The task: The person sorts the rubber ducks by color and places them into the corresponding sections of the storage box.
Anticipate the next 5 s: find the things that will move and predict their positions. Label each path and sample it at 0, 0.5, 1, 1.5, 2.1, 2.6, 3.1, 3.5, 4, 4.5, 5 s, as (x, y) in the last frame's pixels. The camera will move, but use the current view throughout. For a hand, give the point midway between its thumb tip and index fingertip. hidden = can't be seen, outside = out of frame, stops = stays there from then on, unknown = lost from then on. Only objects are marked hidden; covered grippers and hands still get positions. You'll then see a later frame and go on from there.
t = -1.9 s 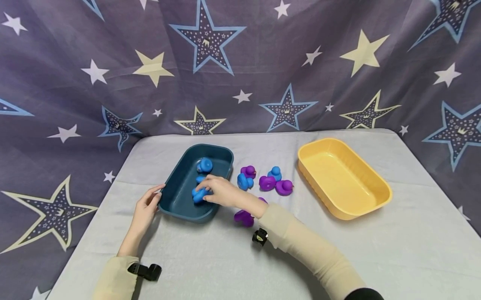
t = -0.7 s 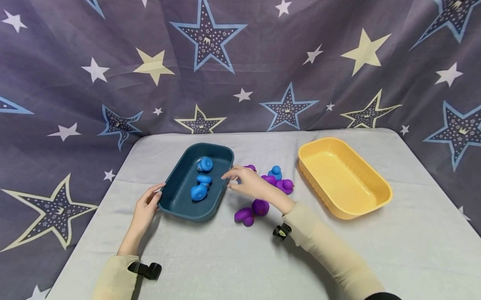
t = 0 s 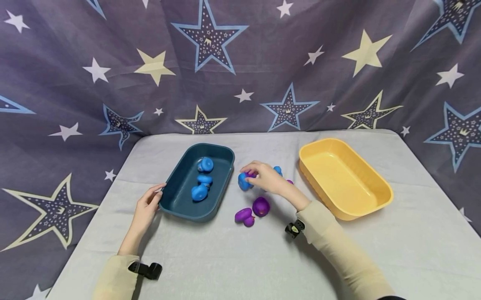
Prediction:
blue rubber duck: (277, 171) (277, 171) (277, 171) (277, 171) (277, 171) (274, 173) (274, 173) (275, 173) (275, 169) (273, 166) (269, 165)
right hand: (239, 175) (251, 170) (260, 167) (265, 167) (268, 168) (269, 169) (269, 170) (269, 169) (270, 163) (268, 160) (263, 160)

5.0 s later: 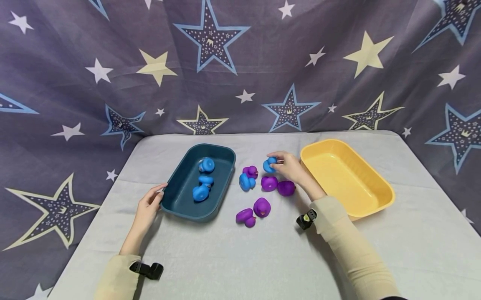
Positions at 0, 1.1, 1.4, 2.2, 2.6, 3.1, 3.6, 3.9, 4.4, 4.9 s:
blue rubber duck: (271, 165) (250, 163) (244, 162) (228, 165) (225, 166) (223, 165) (223, 165) (223, 165) (225, 169) (225, 169)
right hand: (264, 160) (244, 158) (238, 157) (221, 160) (218, 161) (216, 160) (217, 160) (216, 160) (218, 160) (220, 161)

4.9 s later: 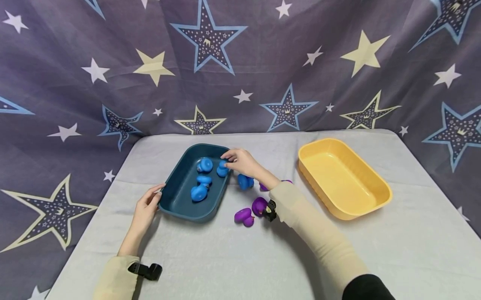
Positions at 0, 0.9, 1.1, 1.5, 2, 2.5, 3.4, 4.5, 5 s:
right hand: (218, 161) (230, 163) (233, 165) (236, 170) (239, 175) (237, 178) (237, 180) stops

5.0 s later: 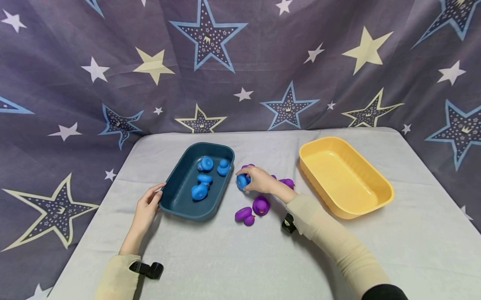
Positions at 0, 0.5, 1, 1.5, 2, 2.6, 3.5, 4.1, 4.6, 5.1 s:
blue rubber duck: (243, 181) (242, 180) (242, 178) (241, 177) (237, 177) (225, 181) (209, 188) (205, 192) (201, 196) (198, 198)
right hand: (235, 181) (235, 180) (234, 179) (233, 177) (230, 177) (218, 180) (203, 187) (197, 192) (193, 195) (191, 198)

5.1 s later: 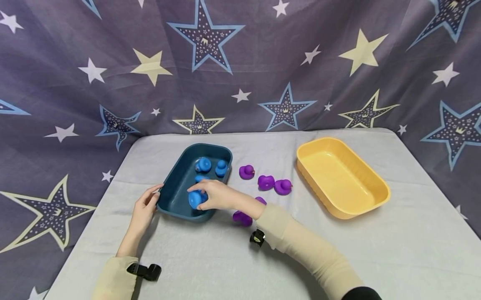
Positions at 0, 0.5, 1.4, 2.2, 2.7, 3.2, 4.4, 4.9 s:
blue rubber duck: (196, 199) (180, 207) stops
left hand: (157, 188) (157, 188) (155, 185) (172, 172) (206, 179) (230, 195) (241, 213) (241, 215)
right hand: (189, 199) (190, 199) (215, 190) (262, 176) (297, 169) (336, 166) (373, 174) (375, 177)

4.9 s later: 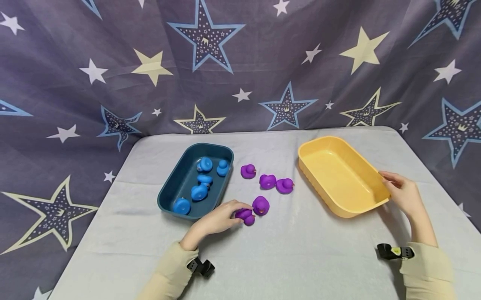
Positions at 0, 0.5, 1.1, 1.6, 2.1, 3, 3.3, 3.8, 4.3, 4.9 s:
purple rubber duck: (245, 216) (245, 215) (245, 216) (248, 212) (256, 202) (279, 193) (287, 188) (298, 175) (308, 166) (318, 163)
left hand: (242, 214) (244, 213) (244, 213) (247, 208) (255, 199) (277, 190) (284, 185) (295, 173) (304, 163) (312, 160)

